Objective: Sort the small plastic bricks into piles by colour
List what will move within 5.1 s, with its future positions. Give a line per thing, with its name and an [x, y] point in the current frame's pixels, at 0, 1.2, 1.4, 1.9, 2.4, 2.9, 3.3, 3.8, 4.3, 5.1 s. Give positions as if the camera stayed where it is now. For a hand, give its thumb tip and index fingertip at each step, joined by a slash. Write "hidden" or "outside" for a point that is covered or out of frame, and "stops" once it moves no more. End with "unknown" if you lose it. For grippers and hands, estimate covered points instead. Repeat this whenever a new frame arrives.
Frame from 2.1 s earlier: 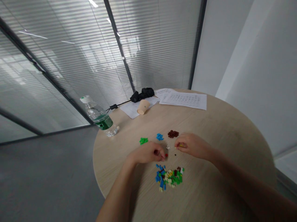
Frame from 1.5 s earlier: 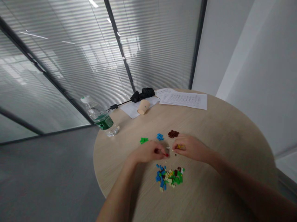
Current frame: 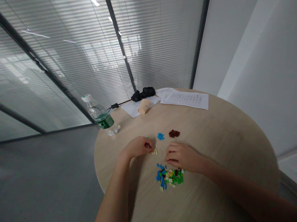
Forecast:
small blue brick: hidden hidden [164, 168] [166, 156] [169, 144] [166, 142] [159, 135] [159, 134] hidden hidden
small cream brick: hidden hidden hidden hidden hidden hidden hidden hidden [169, 172] [169, 151]
left hand: [151, 150]/[151, 152] [151, 149]/[154, 149] [151, 149]/[154, 149] [151, 148]/[154, 150] [169, 144]/[167, 148] [168, 143]/[166, 146] [157, 136]/[156, 136] [158, 134]/[157, 135] [156, 133]/[155, 134] [170, 149]/[166, 153]
right hand: [166, 162]/[167, 164] [167, 165]/[164, 167] [166, 167]/[165, 169] [166, 163]/[168, 165] [171, 147]/[172, 146] [171, 145]/[169, 142] [174, 143]/[171, 143] [171, 156]/[169, 159] [172, 169]/[170, 174] [171, 151]/[171, 153]

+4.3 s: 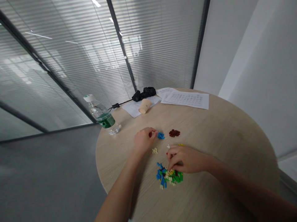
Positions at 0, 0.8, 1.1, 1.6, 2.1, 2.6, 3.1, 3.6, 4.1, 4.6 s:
small cream brick: [168, 171] [169, 150] [168, 147] [154, 149] [151, 150] [154, 150] hidden hidden hidden hidden
small brown brick: [180, 167] [180, 167] [180, 167] [180, 167] [180, 167] [180, 167] [179, 167] [177, 165] [179, 132] [176, 131]
left hand: [156, 132]/[156, 134] [170, 148]/[166, 153] [168, 148]/[165, 152] [151, 148]/[150, 151] [146, 148]/[148, 148] [151, 149]/[152, 150] [159, 149]/[162, 151] [158, 150]/[161, 152] [163, 152]/[166, 153] [168, 158]/[170, 159]
right hand: [172, 168]/[170, 173] [171, 151]/[171, 152] [171, 148]/[170, 149] [172, 150]/[168, 150] [172, 150]/[170, 152] [173, 160]/[172, 163] [181, 164]/[180, 168] [181, 164]/[182, 168] [180, 133]/[180, 134] [178, 131]/[178, 133]

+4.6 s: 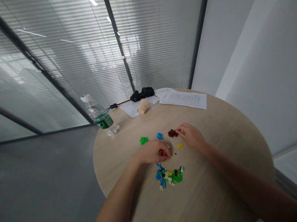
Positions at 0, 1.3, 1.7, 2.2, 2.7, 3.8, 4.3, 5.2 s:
small green brick: hidden hidden hidden [177, 170] [173, 157] [166, 145] [144, 139] hidden
left hand: [167, 158]/[170, 159] [149, 144]/[151, 144] [143, 139]/[143, 140] [143, 139]/[141, 140] [160, 142]/[159, 146] [163, 144]/[162, 147] [144, 139]/[142, 141] [156, 145]/[157, 146]
right hand: [177, 131]/[177, 133] [178, 159]/[176, 160] [185, 172]/[179, 174] [182, 171]/[178, 171] [175, 158]/[174, 159] [172, 152]/[173, 152] [180, 168]/[177, 170] [181, 168]/[177, 171]

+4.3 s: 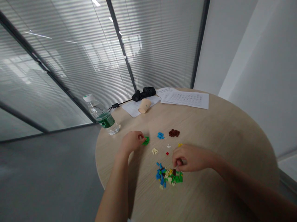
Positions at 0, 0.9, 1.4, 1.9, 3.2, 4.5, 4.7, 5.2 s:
small green brick: hidden [176, 169] [170, 150] [160, 142] [148, 138] hidden hidden hidden
thin brown brick: [181, 168] [181, 168] [181, 168] [181, 168] [181, 168] [177, 133] [176, 132] hidden
left hand: [145, 138]/[142, 140] [157, 144]/[157, 145] [169, 149]/[166, 153] [158, 143]/[159, 146] [147, 137]/[150, 139] [164, 153]/[168, 155] [165, 158]/[168, 158] [161, 169]/[165, 167]
right hand: [180, 168]/[177, 170] [181, 168]/[178, 170] [174, 152]/[173, 152] [173, 148]/[171, 147] [177, 158]/[176, 160] [178, 133]/[178, 135] [177, 132]/[177, 134] [174, 160]/[173, 162]

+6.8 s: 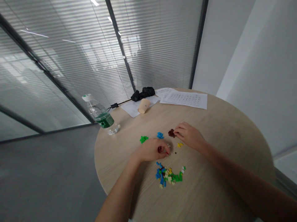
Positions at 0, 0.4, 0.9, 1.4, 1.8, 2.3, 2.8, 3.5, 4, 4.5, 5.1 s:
small yellow brick: hidden hidden [170, 170] [169, 166] [168, 168] [174, 153] [179, 146] hidden hidden hidden hidden
left hand: [166, 156]/[169, 155] [169, 168]/[172, 167] [169, 170]/[171, 171] [166, 163]/[168, 164] [162, 163]/[164, 162] [167, 172]/[171, 170] [168, 177]/[170, 173] [166, 179]/[169, 176] [164, 173]/[166, 170] [160, 170]/[163, 166] [156, 160]/[159, 161]
right hand: [175, 133]/[174, 135] [175, 133]/[174, 135] [176, 136]/[174, 138] [173, 151]/[172, 152] [169, 168]/[168, 171] [177, 153]/[176, 156] [181, 145]/[181, 147] [178, 146]/[178, 148] [177, 148]/[177, 150] [175, 151]/[175, 153] [167, 165]/[162, 166]

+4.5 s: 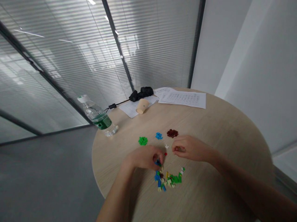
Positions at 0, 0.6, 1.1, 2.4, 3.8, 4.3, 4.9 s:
small green brick: hidden hidden [166, 167] [152, 140] hidden hidden hidden
small green brick: hidden hidden hidden hidden [174, 175] [173, 171] [173, 167]
left hand: [159, 171]/[162, 167] [155, 162]/[158, 162] [159, 160]/[161, 161] [151, 142]/[151, 145] [149, 138]/[147, 142] [155, 138]/[151, 143] [156, 140]/[153, 144]
right hand: [174, 152]/[174, 154] [167, 167]/[161, 168] [168, 169]/[164, 169] [170, 148]/[167, 148] [177, 178]/[175, 177] [176, 170]/[176, 173] [179, 167]/[178, 169]

